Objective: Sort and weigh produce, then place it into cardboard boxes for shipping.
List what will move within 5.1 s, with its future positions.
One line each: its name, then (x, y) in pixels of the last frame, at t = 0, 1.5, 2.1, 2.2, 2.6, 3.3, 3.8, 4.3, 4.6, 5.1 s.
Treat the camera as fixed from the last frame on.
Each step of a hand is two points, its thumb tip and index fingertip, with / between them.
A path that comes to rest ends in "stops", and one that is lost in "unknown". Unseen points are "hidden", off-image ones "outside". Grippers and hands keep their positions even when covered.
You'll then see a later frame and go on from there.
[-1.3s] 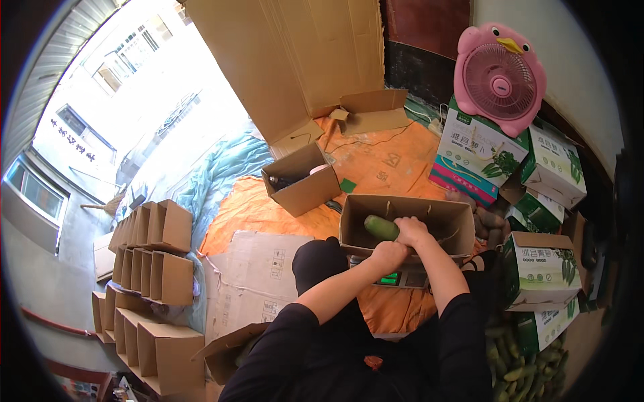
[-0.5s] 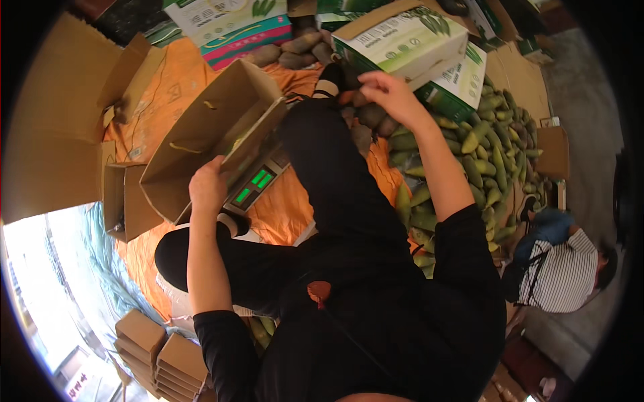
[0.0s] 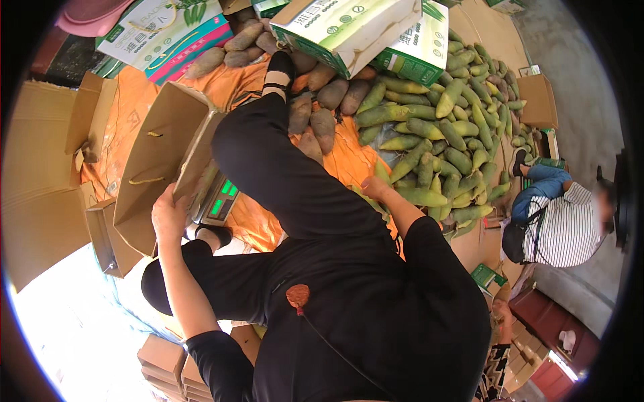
cardboard box with yellow rope handles: (169, 166) (169, 163) (165, 178) (162, 180) (172, 165) stops
green radish with thin root: hidden (393, 118) (163, 120) (167, 141) (200, 135) stops
thick tapered green radish: (382, 115) (382, 115) (382, 115) (382, 115) (382, 115) (382, 115) (382, 115) (382, 115) (384, 118) (376, 128)
right hand: (364, 189)/(366, 186) (415, 123)/(418, 105) (162, 114)/(155, 95) (164, 132)/(157, 116) (187, 93)/(182, 79) (358, 186)/(356, 182) (350, 180)/(351, 174) (368, 141)/(373, 141) (382, 113)/(385, 123) (374, 124)/(384, 125)

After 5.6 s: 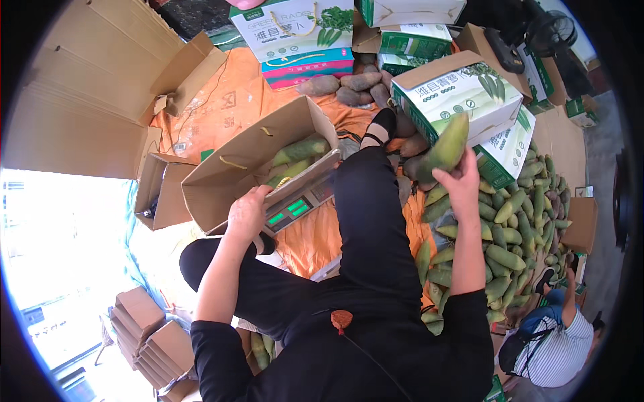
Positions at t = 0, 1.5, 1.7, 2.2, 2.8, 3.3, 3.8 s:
thick tapered green radish: (445, 148) hidden hidden hidden hidden (284, 177) (284, 177)
long dark green radish: hidden (447, 205) (447, 205) (447, 205) (438, 202) (425, 215) (318, 124)
right hand: (436, 173)/(455, 141) (416, 213)/(416, 212) (402, 243)/(401, 243) (421, 221)/(431, 220) (427, 214)/(432, 216) (420, 239)/(425, 226) (372, 149)/(353, 111)

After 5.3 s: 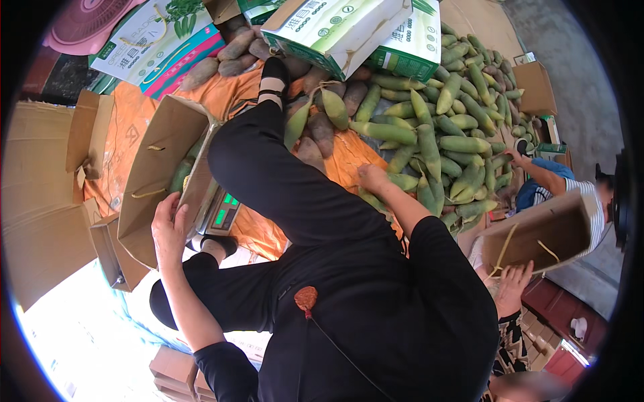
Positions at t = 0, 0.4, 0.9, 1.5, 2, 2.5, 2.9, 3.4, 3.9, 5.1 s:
plump pale green radish with root: (334, 107) (344, 109) (344, 109) (351, 110) (343, 116) (206, 66) (176, 180) stops
long slender green radish: (384, 132) (382, 152) hidden hidden hidden hidden hidden (370, 150) (375, 152) (375, 152)
left hand: (183, 207)/(176, 194) (183, 207)/(176, 194) (184, 206)/(175, 193) (165, 207)/(162, 200) (178, 214)/(178, 210) (177, 227)/(173, 221) (176, 225)/(173, 220) (166, 217)/(164, 212) (162, 212)/(161, 208) (185, 217)/(178, 207)
right hand: (360, 181)/(359, 170) (357, 144)/(360, 132) (346, 133)/(351, 123) (344, 113)/(360, 100) (340, 129)/(349, 107) (185, 101)/(187, 44) (165, 147)/(167, 129) (354, 140)/(356, 135) (324, 140)/(325, 137) (334, 38)/(318, 42)

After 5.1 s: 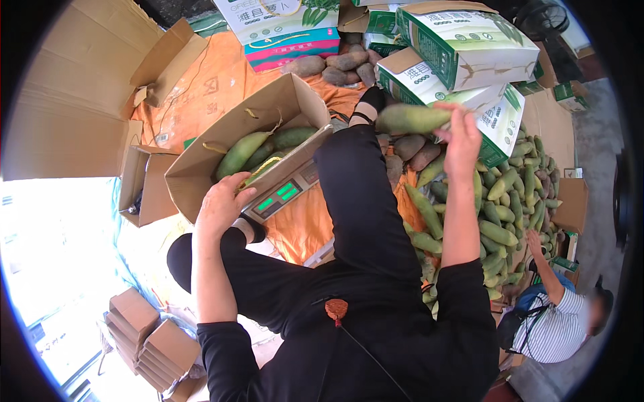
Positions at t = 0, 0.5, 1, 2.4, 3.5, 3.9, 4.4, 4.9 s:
green radish with brownish end: (413, 119) (269, 87) (278, 137) stops
thick green radish: (459, 231) (459, 231) (459, 231) (450, 221) (446, 165) (441, 210) (440, 209) hidden
left hand: (253, 190)/(247, 176) (249, 191)/(246, 175) (236, 192)/(235, 177) (213, 161)/(214, 158) (216, 170)/(214, 166) (214, 171)/(212, 167) (209, 169)/(207, 165) (194, 169)/(190, 162)
right hand: (459, 110)/(444, 105) (263, 58)/(257, 62) (341, 136)/(336, 123) (443, 231)/(458, 217) (450, 159)/(462, 143) (466, 205)/(466, 210) (449, 193)/(447, 192) (387, 74)/(383, 70)

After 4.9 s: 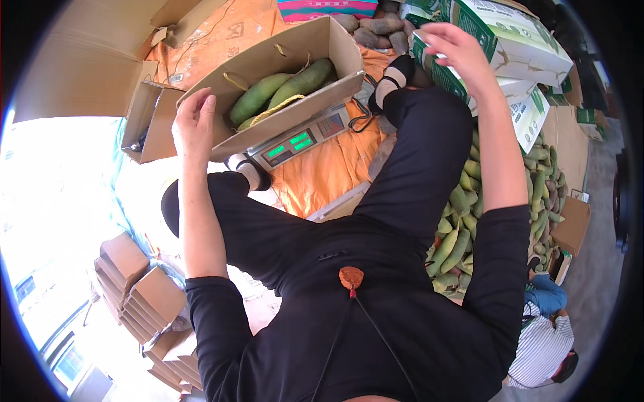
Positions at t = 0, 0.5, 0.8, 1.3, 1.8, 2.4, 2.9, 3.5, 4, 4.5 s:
cardboard box with yellow rope handles: (272, 86) (269, 89) (273, 88) (272, 89) (272, 89) (272, 89) (272, 89) (272, 88) (271, 92) (256, 92)
left hand: (210, 98)/(206, 91) (179, 110)/(166, 112) (195, 116)/(189, 131) (200, 119)/(195, 137) (206, 122)/(197, 139) (206, 127)/(196, 144) (204, 130)/(198, 141) (205, 127)/(198, 142) (185, 117)/(183, 133) (177, 120)/(175, 132)
right hand: (429, 36)/(424, 33) (345, 52)/(364, 50) (346, 49)/(374, 54) (340, 48)/(376, 58) (336, 50)/(372, 58) (335, 53)/(368, 60) (342, 55)/(366, 59) (344, 48)/(367, 52) (447, 75)/(454, 87) (440, 203)/(446, 210)

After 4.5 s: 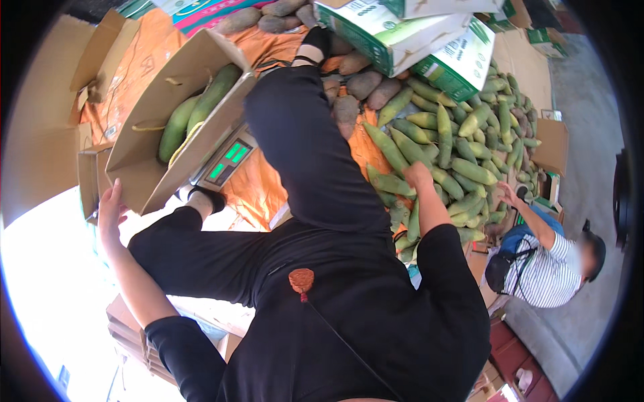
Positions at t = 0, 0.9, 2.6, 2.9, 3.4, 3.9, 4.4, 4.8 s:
cardboard box with yellow rope handles: (179, 121) (189, 116) (184, 121) (183, 119) (185, 116) (168, 115) (105, 215) (193, 302)
plump pale green radish with root: (178, 128) (178, 128) (178, 128) (178, 128) (178, 128) (166, 129) (110, 211) (191, 293)
green radish with brownish end: (212, 97) (212, 97) (212, 97) (212, 97) (212, 97) (203, 100) (116, 180) (194, 274)
long slender green radish: (386, 148) (384, 148) (192, 145) (192, 145) (192, 145) (158, 184) (130, 224) (214, 302)
left hand: (117, 178)/(121, 187) (128, 168)/(133, 184) (131, 169)/(135, 185) (136, 170)/(138, 184) (142, 175)/(143, 187) (123, 177)/(123, 191) (110, 276)/(118, 278) (202, 339)/(203, 340)
right hand: (403, 167)/(412, 172) (401, 151)/(402, 159) (233, 32)/(255, 28) (237, 41)/(265, 37) (253, 49)/(273, 42) (245, 36)/(252, 37) (113, 124)/(128, 106) (191, 259)/(191, 253)

